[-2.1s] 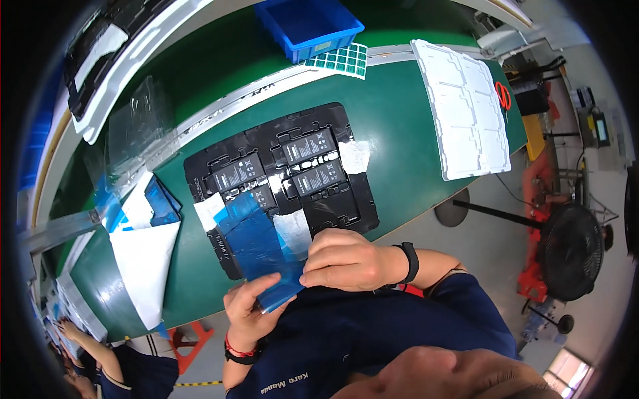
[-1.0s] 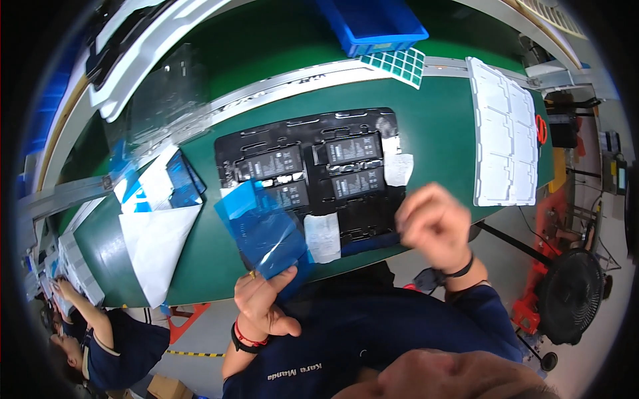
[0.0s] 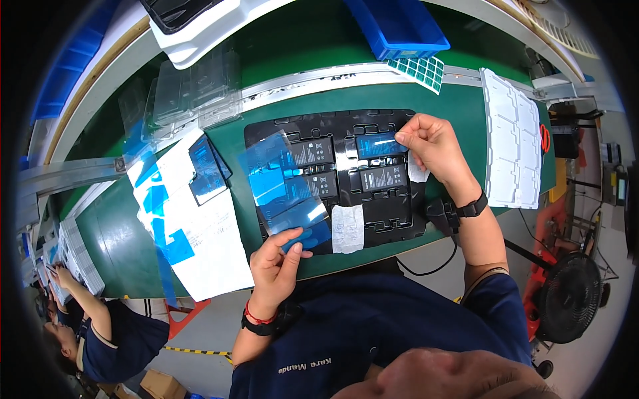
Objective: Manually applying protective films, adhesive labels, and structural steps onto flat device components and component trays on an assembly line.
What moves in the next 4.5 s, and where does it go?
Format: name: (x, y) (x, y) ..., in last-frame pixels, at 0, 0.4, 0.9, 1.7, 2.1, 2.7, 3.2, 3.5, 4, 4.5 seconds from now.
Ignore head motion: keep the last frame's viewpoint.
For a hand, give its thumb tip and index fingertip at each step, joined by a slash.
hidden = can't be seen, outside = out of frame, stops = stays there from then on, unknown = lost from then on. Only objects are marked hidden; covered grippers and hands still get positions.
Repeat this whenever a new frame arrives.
large blue film carrier sheet: (283, 193) (282, 190) (281, 192) (283, 183) (266, 173) (253, 165) (146, 136) stops
small blue protective film: (380, 146) (414, 122) (418, 124) (317, 242) hidden hidden hidden hidden hidden hidden
white sheet of red stickers: hidden hidden hidden hidden hidden hidden hidden hidden (124, 382) (338, 213)
right hand: (398, 135)/(403, 140) (433, 120)/(435, 124) (436, 122)/(439, 127) (335, 234)/(344, 236) (330, 219)/(336, 195) unknown

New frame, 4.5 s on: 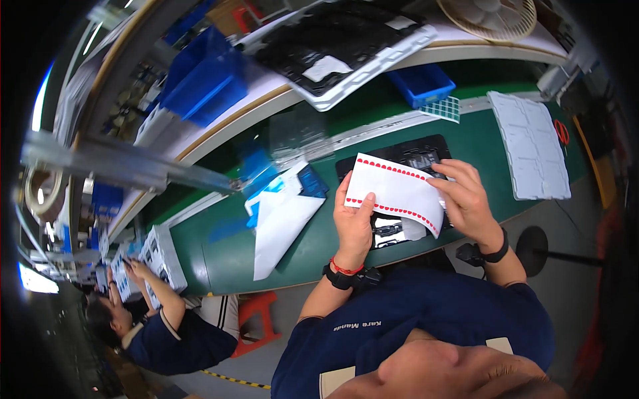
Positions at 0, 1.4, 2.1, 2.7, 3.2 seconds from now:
white sheet of red stickers: (395, 192) (420, 206) (415, 217) (419, 228) (386, 216)
left hand: (373, 195)/(354, 173) (394, 203)/(385, 173) (399, 195)/(399, 190) (396, 211)/(402, 193) (345, 215)/(337, 193)
right hand: (450, 192)/(433, 182) (407, 206)/(407, 184) (402, 186)/(398, 179) (409, 203)/(411, 201) (470, 163)/(472, 162)

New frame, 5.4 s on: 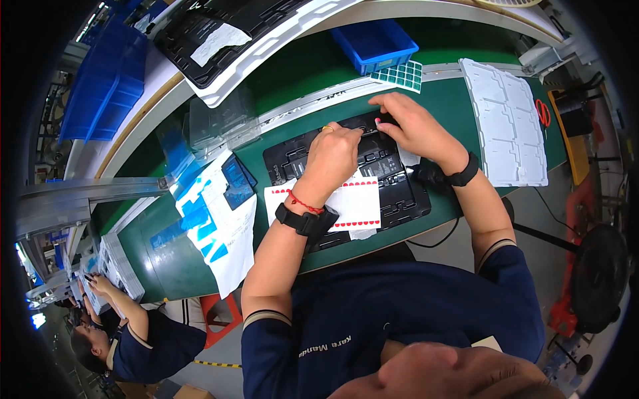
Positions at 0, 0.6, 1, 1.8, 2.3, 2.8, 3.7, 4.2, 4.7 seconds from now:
white sheet of red stickers: (327, 204) (327, 204) (327, 204) (334, 205) (319, 203) (303, 207) stops
small red sticker tab: (377, 121) hidden hidden (381, 142) stops
small red sticker tab: hidden hidden hidden hidden (342, 178) (362, 166) (391, 148) (390, 152) (388, 157)
left hand: (356, 141)/(361, 133) (359, 147)/(363, 140) (305, 164)/(305, 146) (283, 198)/(267, 171) (256, 199)/(252, 187) (370, 200)/(369, 191) (366, 170)/(368, 166) (368, 169)/(368, 164) (382, 168)/(382, 164)
right hand: (382, 127)/(373, 108) (384, 139)/(383, 134) (384, 162)/(375, 142) (289, 192)/(290, 189) (353, 180)/(356, 179) (407, 170)/(386, 141) (391, 153)/(369, 127) (388, 158)/(362, 133) (387, 160)/(361, 134)

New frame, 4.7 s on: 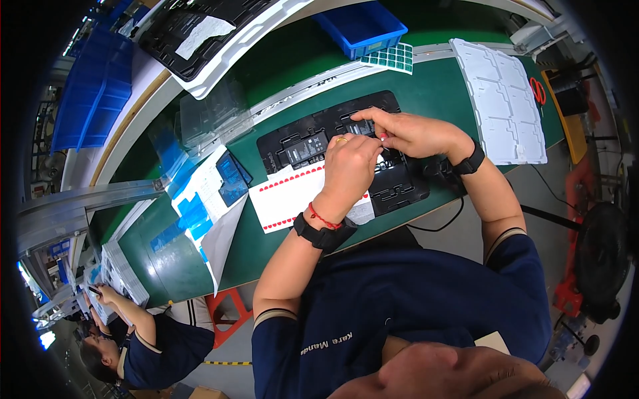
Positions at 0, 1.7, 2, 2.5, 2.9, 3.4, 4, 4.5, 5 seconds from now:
white sheet of red stickers: (303, 197) (303, 197) (314, 189) (319, 200) (333, 205) (341, 209) (331, 195) stops
small red sticker tab: (384, 139) hidden (380, 155) stops
small red sticker tab: hidden hidden hidden hidden (291, 197) (322, 189) (329, 133) (313, 129) (312, 130)
left hand: (379, 151)/(379, 147) (381, 160)/(378, 141) (288, 190)/(266, 170) (281, 199)/(245, 175) (288, 205)/(261, 175) (292, 215)/(276, 192) (298, 162)/(300, 147) (293, 152)/(300, 142) unknown
right hand: (384, 143)/(355, 118) (388, 154)/(390, 148) (395, 159)/(389, 138) (304, 196)/(294, 184) (298, 200)/(295, 193) (333, 190)/(337, 187) (332, 137)/(318, 121) (315, 132)/(291, 120) (313, 137)/(291, 121)

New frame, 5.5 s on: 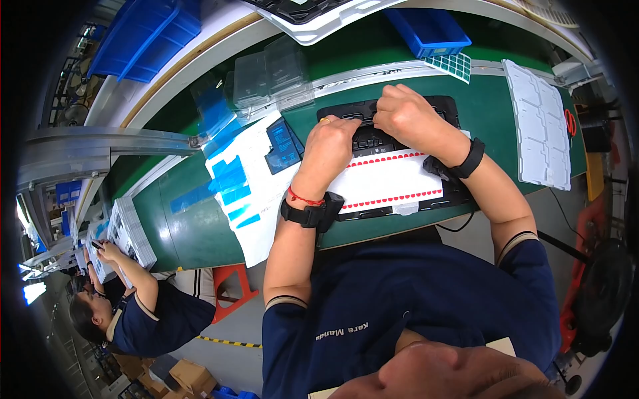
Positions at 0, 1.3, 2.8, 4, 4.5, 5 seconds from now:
white sheet of red stickers: (383, 181) (379, 190) (364, 72) stops
small red sticker tab: hidden (345, 172) (403, 141) (380, 136) stops
left hand: (349, 132)/(359, 123) (338, 177)/(334, 153) (356, 172)/(363, 157) (355, 154)/(359, 147) (375, 150)/(373, 144) (375, 149)/(372, 146)
right hand: (383, 126)/(387, 124) (353, 178)/(350, 171) (409, 143)/(411, 139) (381, 143)/(375, 131) stops

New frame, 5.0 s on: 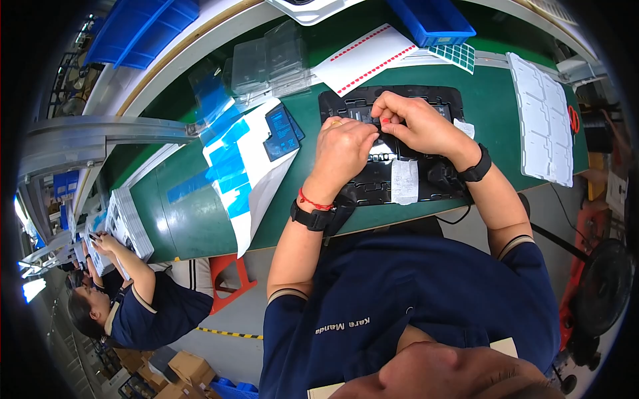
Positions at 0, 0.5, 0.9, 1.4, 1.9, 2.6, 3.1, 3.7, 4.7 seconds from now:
large blue film carrier sheet: (214, 102) (214, 102) (214, 102) (214, 102) (214, 102) (214, 102) (217, 96) (295, 116) (397, 130)
small red sticker tab: (385, 121) hidden hidden hidden hidden (386, 141) (386, 141) hidden hidden
left hand: (375, 136)/(373, 133) (375, 136)/(374, 133) (375, 136)/(374, 134) (376, 137)/(375, 134) (385, 180)/(390, 144) (223, 145)/(201, 132) (238, 121)/(200, 113) (287, 147)/(265, 122) (388, 171)/(392, 161)
right hand: (385, 128)/(380, 117) (385, 129)/(380, 123) (389, 126)/(385, 114) (388, 137)/(393, 137) (405, 154)/(395, 134) (412, 159)/(405, 141) (407, 161)/(402, 145) (368, 170)/(358, 127) (416, 167)/(418, 158)

